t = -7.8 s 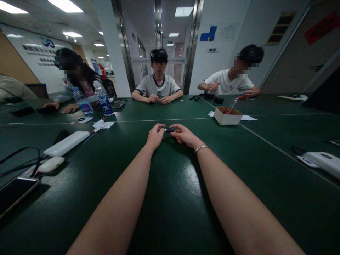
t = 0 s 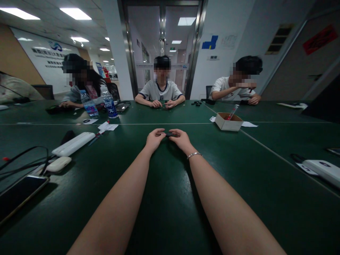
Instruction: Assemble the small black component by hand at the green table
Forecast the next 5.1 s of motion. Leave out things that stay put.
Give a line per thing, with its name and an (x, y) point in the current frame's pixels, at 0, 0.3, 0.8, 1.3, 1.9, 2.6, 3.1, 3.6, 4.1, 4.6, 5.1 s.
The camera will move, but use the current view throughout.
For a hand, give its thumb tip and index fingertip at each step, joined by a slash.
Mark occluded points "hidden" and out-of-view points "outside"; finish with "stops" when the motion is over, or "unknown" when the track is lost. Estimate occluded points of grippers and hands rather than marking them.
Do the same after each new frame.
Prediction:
right hand: (170, 138)/(169, 132) (171, 134)/(170, 131) (171, 133)/(171, 133) (170, 129)/(172, 135) (170, 130)/(171, 134) (170, 132)/(171, 132) (169, 134)/(169, 131) (169, 135)/(169, 131) (169, 135)/(169, 131) (169, 133)/(170, 132) (171, 132)/(171, 133)

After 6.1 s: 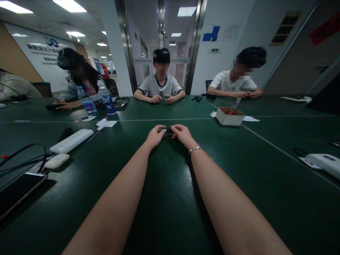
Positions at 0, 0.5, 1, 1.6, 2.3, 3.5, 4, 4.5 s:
right hand: (170, 128)/(170, 128) (169, 128)/(170, 128) (170, 128)/(170, 128) (169, 128)/(170, 128) (169, 128)/(170, 128) (169, 127)/(170, 128) (168, 133)/(171, 120) (168, 129)/(171, 124)

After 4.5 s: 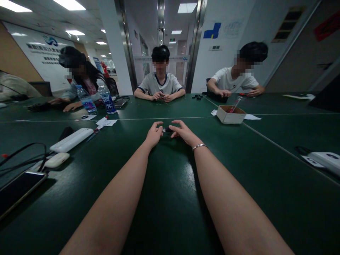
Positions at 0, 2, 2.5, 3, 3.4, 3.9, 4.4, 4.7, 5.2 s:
small black component: (167, 130) hidden (268, 173) (171, 135) (170, 130) (165, 131) stops

